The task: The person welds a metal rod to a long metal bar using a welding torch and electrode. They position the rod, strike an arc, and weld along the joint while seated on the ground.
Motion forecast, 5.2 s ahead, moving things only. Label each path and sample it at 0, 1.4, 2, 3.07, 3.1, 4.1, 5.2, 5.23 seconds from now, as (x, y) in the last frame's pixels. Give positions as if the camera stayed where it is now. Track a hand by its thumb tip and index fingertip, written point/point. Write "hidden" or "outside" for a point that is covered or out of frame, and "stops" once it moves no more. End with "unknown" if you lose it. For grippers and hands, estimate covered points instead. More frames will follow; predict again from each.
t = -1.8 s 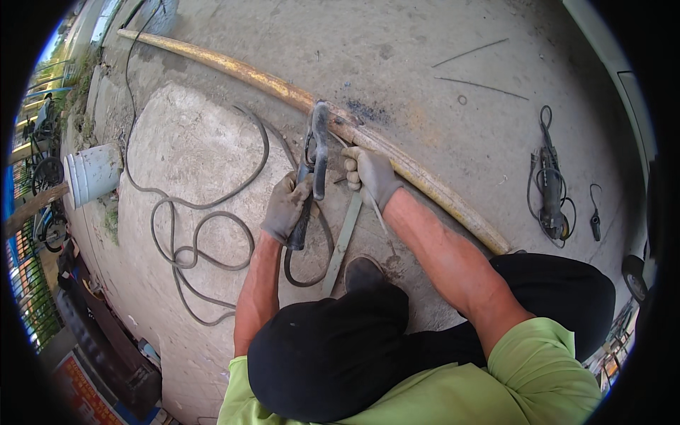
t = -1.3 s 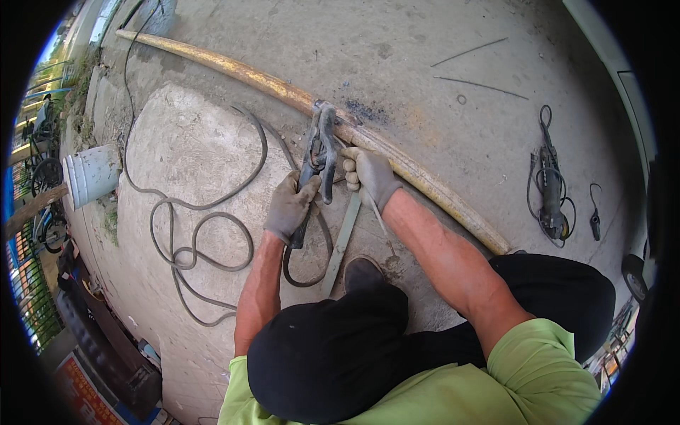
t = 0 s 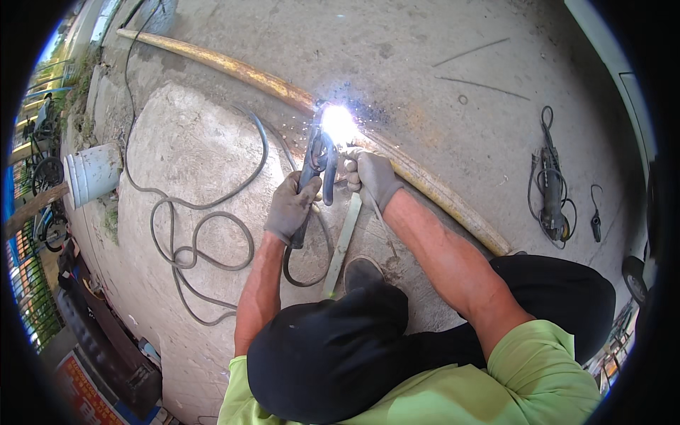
black welding electrode holder with cable: (314, 173) (310, 173) (312, 172) (319, 162) (319, 163) (311, 173) (299, 171) (298, 172)
left hand: (317, 181)/(313, 183) (306, 180)/(313, 181) (311, 181)/(306, 186) (319, 181)/(307, 177) (319, 181)/(306, 175) (312, 181)/(310, 187) (302, 178)/(302, 180) (302, 178)/(302, 180)

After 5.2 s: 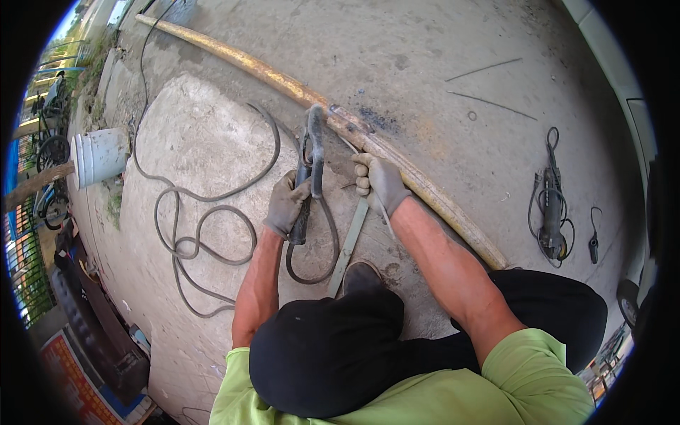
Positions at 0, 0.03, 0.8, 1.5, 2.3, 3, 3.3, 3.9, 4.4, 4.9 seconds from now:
black welding electrode holder with cable: (308, 172) (308, 172) (311, 171) (307, 124) (317, 122) (311, 123) (285, 150) (309, 190) (304, 195) (258, 204)
long gray welding electrode rod: (375, 189) (375, 189) (375, 190) (375, 192) (376, 194) (376, 193) (380, 195) (350, 212) (351, 218) (349, 155)
left hand: (311, 179)/(311, 181) (311, 179)/(311, 181) (312, 180)/(310, 179) (309, 133)/(311, 125) (319, 127)/(320, 125) (313, 128)/(314, 125) (277, 153)/(296, 145) (293, 203)/(323, 192) (317, 218)/(309, 187) (267, 220)/(256, 201)
right hand: (360, 157)/(352, 159) (360, 157)/(352, 159) (359, 157)/(352, 158) (358, 156)/(351, 159) (359, 158)/(351, 161) (359, 158)/(351, 162) (356, 167)/(350, 172) (300, 155)/(310, 185) (301, 182)/(315, 184) (332, 137)/(318, 145)

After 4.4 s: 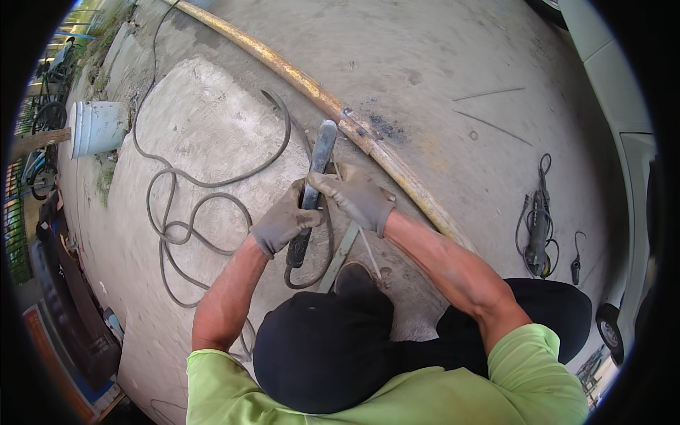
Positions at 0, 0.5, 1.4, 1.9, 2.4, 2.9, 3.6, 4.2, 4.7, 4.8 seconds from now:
black welding electrode holder with cable: (312, 189) (262, 194) (282, 195) (291, 199) (298, 201) (298, 201) (296, 200) (297, 200) (281, 202) (267, 207)
long gray welding electrode rod: (356, 217) (365, 156) (429, 97) (407, 96) (403, 99) (403, 110) (404, 112) (398, 110) (384, 102) (358, 97)
left hand: (322, 214)/(316, 183) (270, 211)/(260, 191) (285, 223)/(294, 202) (289, 214)/(302, 193) (299, 215)/(310, 194) (301, 213)/(308, 195) (300, 212)/(305, 194) (289, 206)/(304, 196) (277, 217)/(293, 190) (269, 221)/(278, 191)
right hand: (313, 176)/(323, 181) (352, 136)/(336, 142) (460, 62)/(416, 68) (439, 62)/(407, 67) (411, 73)/(387, 76) (394, 89)/(370, 86) (392, 96)/(372, 91) (396, 91)/(375, 94) (392, 94)/(378, 98) (386, 105)/(378, 109)

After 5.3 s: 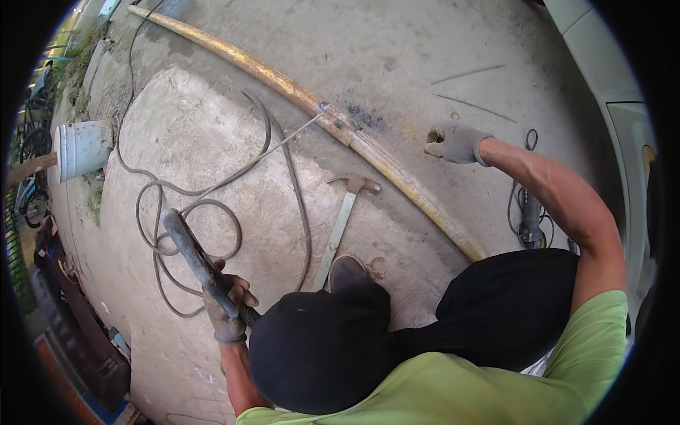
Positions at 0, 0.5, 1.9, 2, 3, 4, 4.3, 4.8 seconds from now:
black welding electrode holder with cable: (206, 269) (216, 271) (236, 250) (235, 249) (229, 254) (230, 253) (241, 251) (226, 250)
long gray welding electrode rod: (256, 160) (266, 170) (287, 160) (286, 160) (282, 161) (286, 160) (299, 162) (282, 156)
left hand: (237, 284)/(221, 262) (246, 286)/(231, 266) (264, 275)/(244, 254) (261, 272)/(244, 251) (258, 271)/(244, 252) (249, 264)/(246, 249) (260, 275)/(243, 258) (245, 261)/(240, 245)
right hand: (429, 148)/(435, 147) (433, 150)/(436, 148) (446, 142)/(449, 140) (450, 142)/(454, 141) (455, 142)/(458, 140) (453, 133)/(457, 127) (435, 92)/(439, 71) (392, 44)/(398, 26)

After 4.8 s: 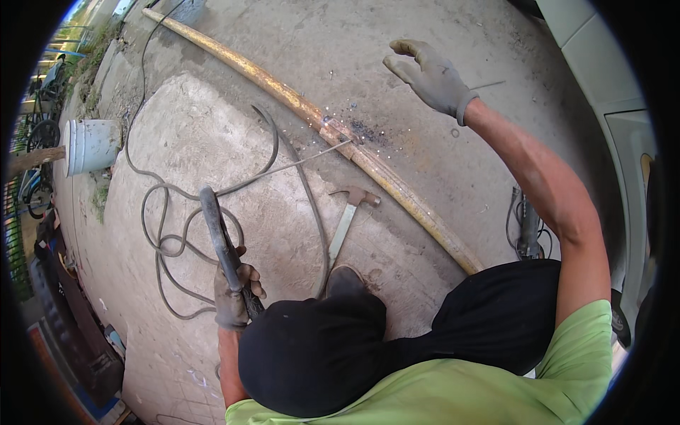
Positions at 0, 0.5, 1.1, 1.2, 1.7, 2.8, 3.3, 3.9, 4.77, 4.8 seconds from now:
left hand: (245, 266)/(241, 251) (250, 270)/(244, 252) (250, 274)/(242, 255) (242, 270)/(240, 255) (250, 272)/(243, 257) (253, 274)/(247, 261) (255, 274)/(248, 261) (242, 270)/(251, 259) (259, 282)/(243, 262) (260, 282)/(244, 262)
right hand: (391, 61)/(398, 44) (350, 11)/(343, 29) (357, 33)/(357, 46) (354, 33)/(355, 47) (361, 32)/(358, 48) stops

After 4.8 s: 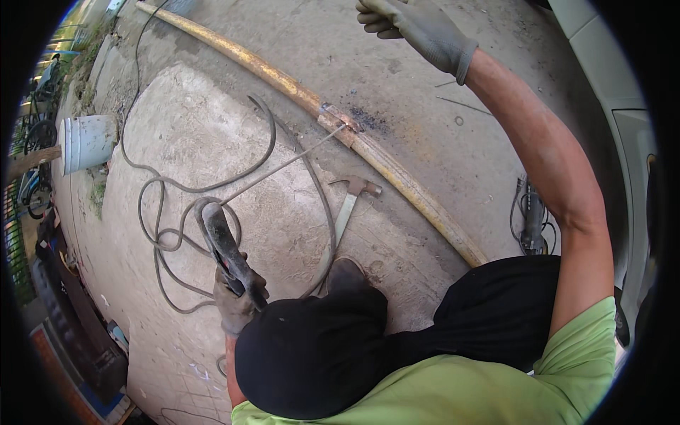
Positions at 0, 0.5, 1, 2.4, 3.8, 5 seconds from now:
black welding electrode holder with cable: (231, 257) (233, 253) (227, 250) (229, 254) (223, 241) (422, 188)
long gray welding electrode rod: (284, 165) (289, 167) (284, 163) (284, 164) (267, 142) (440, 107)
left hand: (257, 277)/(241, 257) (262, 277)/(245, 256) (255, 271)/(247, 254) (263, 280)/(244, 256) (257, 263)/(242, 241) (350, 150)/(313, 117)
right hand: (361, 16)/(360, 34) (361, 19)/(359, 36) (362, 18)/(361, 33) (364, 17)/(361, 34) (366, 25)/(363, 39) (422, 176)/(408, 171)

